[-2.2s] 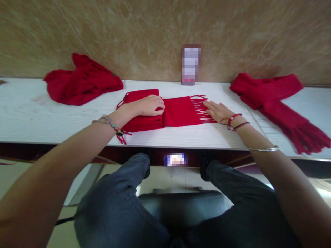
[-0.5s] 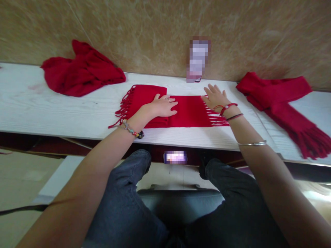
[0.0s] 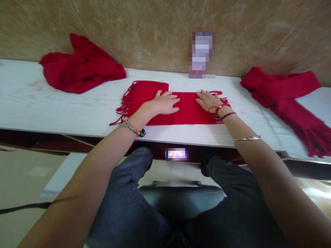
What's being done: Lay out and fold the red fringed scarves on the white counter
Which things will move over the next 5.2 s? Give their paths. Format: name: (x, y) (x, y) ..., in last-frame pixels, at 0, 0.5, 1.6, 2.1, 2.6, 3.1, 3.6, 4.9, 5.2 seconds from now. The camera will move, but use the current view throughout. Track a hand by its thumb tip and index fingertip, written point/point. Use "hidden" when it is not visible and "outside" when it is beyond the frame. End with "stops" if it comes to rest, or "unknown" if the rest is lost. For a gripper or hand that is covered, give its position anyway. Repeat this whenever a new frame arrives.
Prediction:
left hand: (179, 109)/(179, 100) (179, 108)/(180, 100) (174, 103)/(176, 102) (178, 107)/(176, 98) unknown
right hand: (197, 100)/(196, 93) (219, 92)/(221, 87) (218, 100)/(218, 95) (203, 101)/(203, 90) (195, 106)/(194, 98) (192, 106)/(190, 98) (218, 96)/(216, 89) (195, 106)/(195, 95) (191, 114)/(187, 105)

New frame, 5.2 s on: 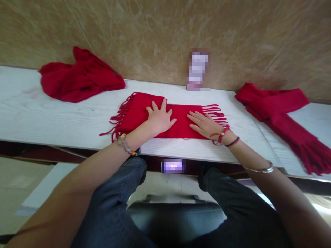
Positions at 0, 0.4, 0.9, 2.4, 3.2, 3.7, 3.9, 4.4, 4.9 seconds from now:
red fringed scarf: (172, 120) (172, 120) (172, 120) (172, 120) (172, 120) (172, 120) (172, 120) (172, 120) (163, 119)
left hand: (175, 119)/(171, 109) (159, 117)/(158, 105) (159, 118)/(158, 107) unknown
right hand: (189, 126)/(184, 117) (176, 126)/(174, 114) (201, 126)/(197, 117) (180, 115)/(180, 104) (201, 113)/(200, 105) (183, 112)/(181, 105) (197, 111)/(195, 105) (187, 111)/(186, 102) (187, 118)/(185, 109)

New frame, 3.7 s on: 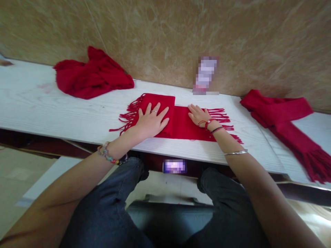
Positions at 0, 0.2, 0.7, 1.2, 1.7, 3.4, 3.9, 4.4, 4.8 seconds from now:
red fringed scarf: (174, 121) (174, 121) (174, 121) (171, 121) hidden (145, 119) (143, 109) (144, 121) (150, 121)
left hand: (168, 119)/(167, 109) (168, 119)/(167, 109) (180, 121)/(176, 108) (156, 115)/(159, 114) unknown
right hand: (189, 114)/(187, 107) (203, 114)/(201, 108) (194, 114)/(193, 105) (194, 120)/(191, 112) (209, 124)/(205, 115) (200, 128)/(195, 120) (200, 128)/(195, 120) (199, 128)/(195, 120) (194, 128)/(190, 119)

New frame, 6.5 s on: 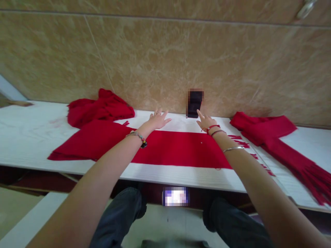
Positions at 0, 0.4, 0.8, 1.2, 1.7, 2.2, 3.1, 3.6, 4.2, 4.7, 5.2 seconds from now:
left hand: (171, 119)/(167, 110) (170, 123)/(169, 118) (168, 129)/(166, 123) (164, 144)/(163, 136) (165, 143)/(165, 135) (165, 143)/(164, 135) (165, 143)/(162, 134) (165, 142)/(162, 134) (118, 128)/(105, 127) unknown
right hand: (197, 121)/(198, 110) (197, 118)/(199, 109) (190, 132)/(190, 124) (187, 151)/(184, 143) (193, 144)/(192, 135) (190, 145)/(189, 138) (198, 141)/(196, 133) (195, 149)/(192, 140) (188, 139)/(188, 130) (199, 143)/(196, 136) (184, 146)/(182, 137)

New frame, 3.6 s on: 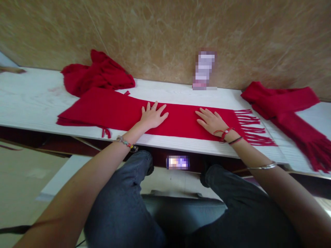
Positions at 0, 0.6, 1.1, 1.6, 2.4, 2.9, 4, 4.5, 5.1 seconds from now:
red fringed scarf: (149, 118) (149, 118) (149, 118) (149, 118) (149, 118) (166, 114) (164, 122) stops
left hand: (168, 113)/(164, 105) (117, 96)/(102, 94) unknown
right hand: (198, 120)/(195, 112) (192, 110)/(192, 101) (202, 115)/(200, 108) (187, 118)/(185, 109) (214, 108)/(210, 104) (224, 107)/(223, 106) (240, 134)/(233, 135) (244, 136)/(231, 133) (247, 135)/(234, 131)

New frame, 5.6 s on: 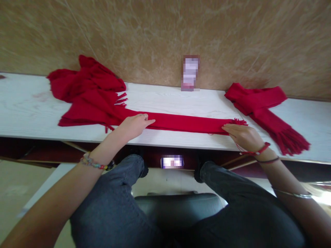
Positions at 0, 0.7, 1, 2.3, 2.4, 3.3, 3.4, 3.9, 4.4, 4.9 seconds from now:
left hand: (142, 122)/(154, 120) (179, 125)/(182, 117) (178, 124)/(183, 119) (179, 126)/(181, 119) (178, 126)/(178, 117) (182, 127)/(182, 117) unknown
right hand: (229, 132)/(220, 130) (231, 135)/(222, 131) (245, 131)/(235, 128) (190, 124)/(189, 118) (195, 123)/(196, 117) (198, 125)/(196, 116) (207, 124)/(205, 117) (238, 122)/(234, 116) (234, 122)/(235, 121) (226, 121)/(225, 119)

